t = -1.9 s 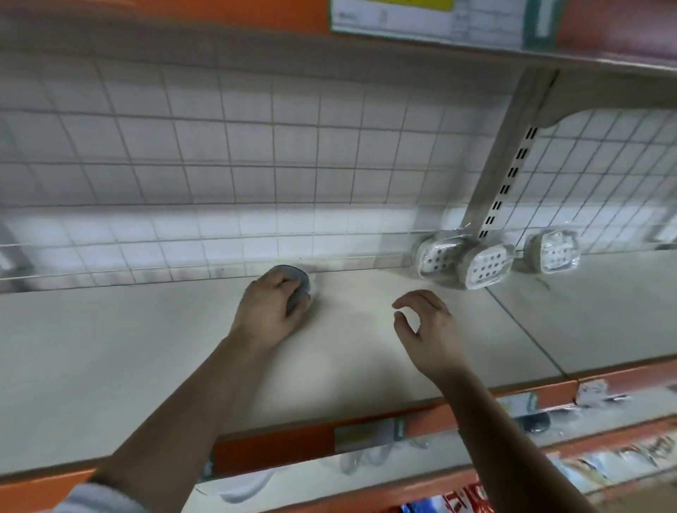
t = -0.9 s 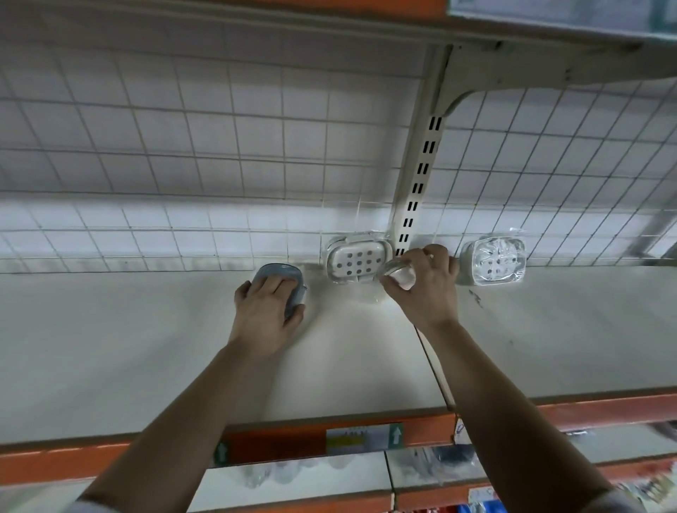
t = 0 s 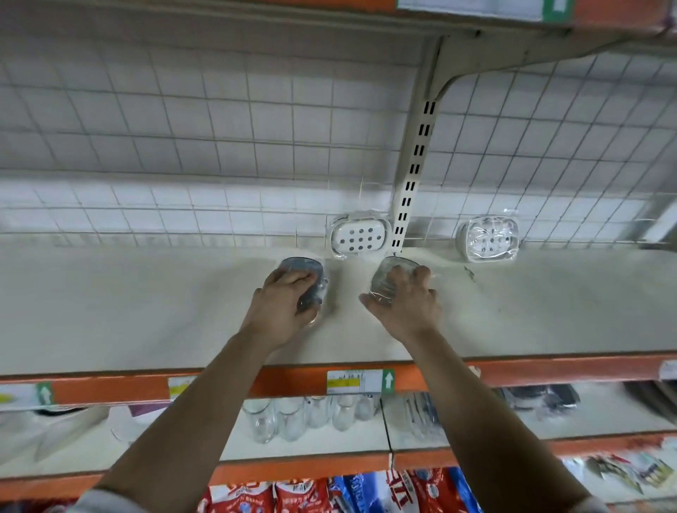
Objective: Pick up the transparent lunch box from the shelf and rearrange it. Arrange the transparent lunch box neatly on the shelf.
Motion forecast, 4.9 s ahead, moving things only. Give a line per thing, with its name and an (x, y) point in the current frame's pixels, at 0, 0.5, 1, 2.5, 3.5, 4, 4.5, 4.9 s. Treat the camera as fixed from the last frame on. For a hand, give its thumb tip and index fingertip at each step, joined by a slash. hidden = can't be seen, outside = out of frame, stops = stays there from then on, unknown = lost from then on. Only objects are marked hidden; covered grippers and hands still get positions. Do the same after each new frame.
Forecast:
gray-blue lidded lunch box: (303, 281) (352, 344) (588, 454) (565, 375) stops
transparent lidded lunch box: (396, 280) (444, 373) outside outside outside outside outside outside
left hand: (318, 302)/(312, 272) (367, 379)/(357, 338) outside/(591, 448) (596, 393)/(565, 366) outside outside outside outside
right hand: (364, 294)/(392, 275) (423, 387)/(443, 352) outside outside outside outside outside outside

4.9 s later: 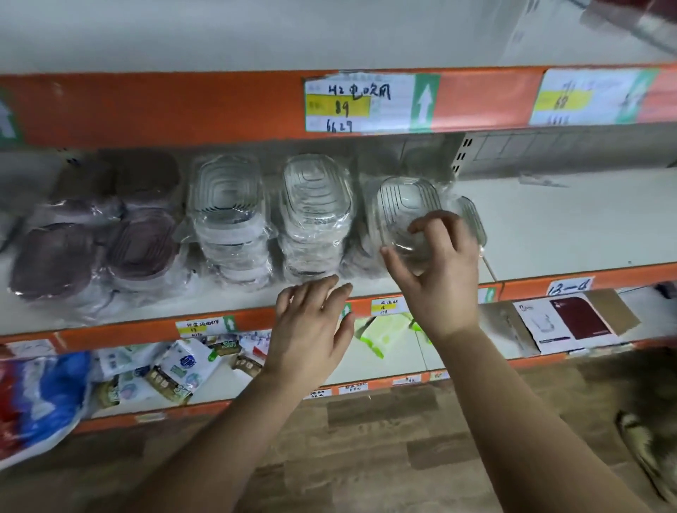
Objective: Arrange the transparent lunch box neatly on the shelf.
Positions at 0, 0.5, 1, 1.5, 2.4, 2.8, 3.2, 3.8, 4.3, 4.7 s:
transparent lidded lunch box: (408, 217) (395, 194) (395, 200) stops
left hand: (348, 312)/(341, 294) (346, 309)/(338, 292) (342, 308)/(331, 288) (234, 347)/(229, 332) unknown
right hand: (387, 247)/(410, 237) (384, 224)/(400, 212) (398, 268)/(406, 234) (336, 321)/(339, 283) unknown

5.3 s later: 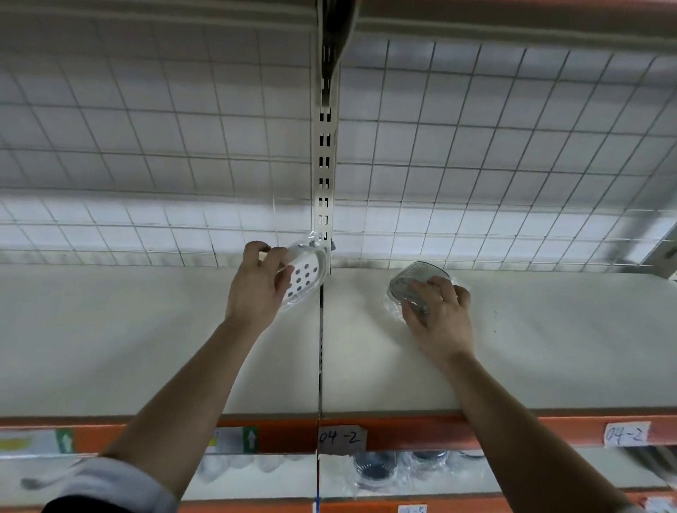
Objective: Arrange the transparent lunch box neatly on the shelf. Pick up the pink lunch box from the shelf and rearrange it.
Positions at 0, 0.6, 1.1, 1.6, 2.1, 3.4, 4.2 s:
transparent lidded lunch box: (419, 290) (426, 293) (553, 355) outside outside outside outside
transparent lidded lunch box: (297, 275) (335, 300) (444, 344) outside outside outside outside
left hand: (285, 271)/(285, 256) (336, 323)/(322, 288) (458, 381)/(426, 337) outside outside outside outside
right hand: (405, 306)/(412, 285) (393, 312)/(426, 296) (546, 380)/(559, 351) outside outside outside outside

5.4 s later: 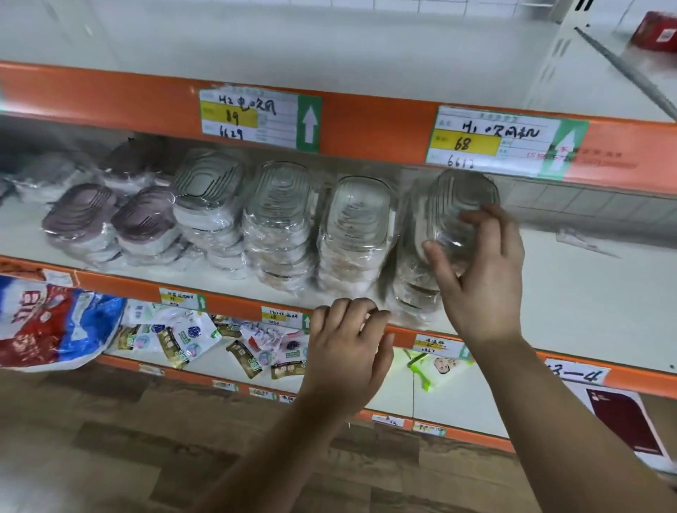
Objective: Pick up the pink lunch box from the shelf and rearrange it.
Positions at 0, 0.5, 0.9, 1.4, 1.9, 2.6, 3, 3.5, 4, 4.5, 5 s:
transparent lidded lunch box: (461, 219) (433, 226) (433, 226) hidden hidden hidden hidden hidden hidden hidden hidden
left hand: (386, 331)/(382, 316) (335, 331)/(335, 315) (103, 387)/(129, 349) outside outside outside outside outside outside outside outside
right hand: (431, 243)/(457, 222) (408, 279)/(426, 245) (254, 346)/(273, 301) outside outside outside outside outside outside outside outside

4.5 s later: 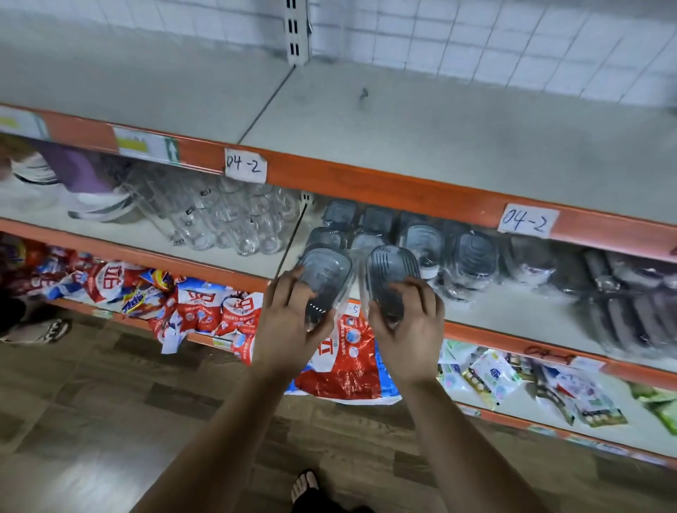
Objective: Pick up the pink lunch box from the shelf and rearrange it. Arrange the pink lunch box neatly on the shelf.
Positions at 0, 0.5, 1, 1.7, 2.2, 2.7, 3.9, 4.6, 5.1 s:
gray-blue lidded lunch box: (323, 280) (326, 249) (275, 113) (313, 72) (330, 73) stops
gray-blue lidded lunch box: (392, 280) (452, 258) (377, 135) (375, 100) (384, 102) (352, 56) (324, 29) (336, 29) (336, 29)
left hand: (331, 315)/(312, 298) (338, 297)/(311, 275) (263, 131)/(247, 103) (295, 70)/(293, 44) (311, 68)/(310, 44) (271, 53)/(275, 32) (234, 59)/(239, 57) (235, 59)/(240, 55) (285, 159)/(291, 148)
right hand: (373, 302)/(390, 291) (437, 302)/(454, 276) (372, 142)/(385, 123) (355, 103)/(378, 85) (364, 104)/(392, 87) (333, 70)/(357, 43) (317, 36)/(332, 19) (328, 46)/(345, 30) (375, 172)/(385, 153)

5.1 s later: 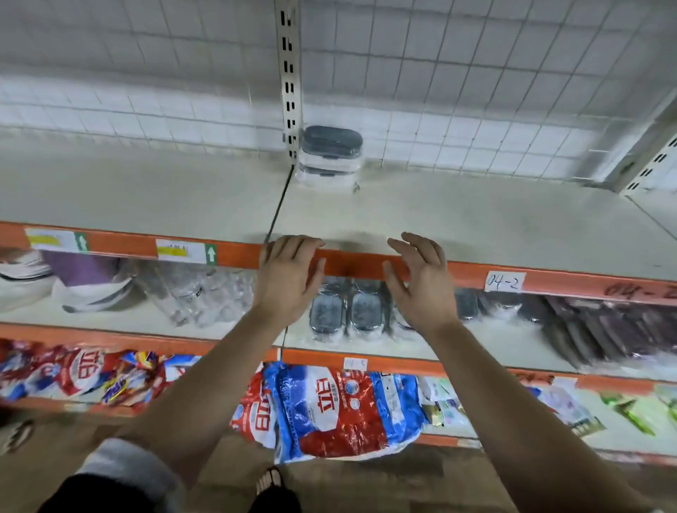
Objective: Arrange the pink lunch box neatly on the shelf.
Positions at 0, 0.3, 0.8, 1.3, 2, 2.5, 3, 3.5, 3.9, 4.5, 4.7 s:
gray-blue lidded lunch box: (328, 315) (328, 315) (328, 315) (323, 313) (321, 335) (337, 369) (310, 258) (310, 188) (315, 173) (300, 162) (300, 162)
gray-blue lidded lunch box: (366, 313) (366, 313) (366, 313) (364, 312) (366, 333) (412, 363) (417, 249) (393, 205) (394, 199) (397, 182) (346, 166)
left hand: (320, 260)/(318, 248) (339, 341)/(336, 323) (338, 337)/(328, 316) (334, 334)/(322, 313) (330, 357)/(319, 334) (341, 396)/(329, 352) (313, 279)/(305, 245) (305, 213)/(317, 184) (323, 204)/(322, 179) (279, 182)/(278, 173) (268, 179)/(267, 178)
right hand: (390, 263)/(394, 246) (401, 338)/(400, 325) (364, 351)/(367, 331) (350, 325)/(363, 303) (354, 350)/(367, 339) (401, 389)/(412, 363) (413, 273)/(425, 250) (404, 220)/(407, 204) (389, 217)/(408, 202) (390, 196)/(414, 185) (345, 184)/(365, 166)

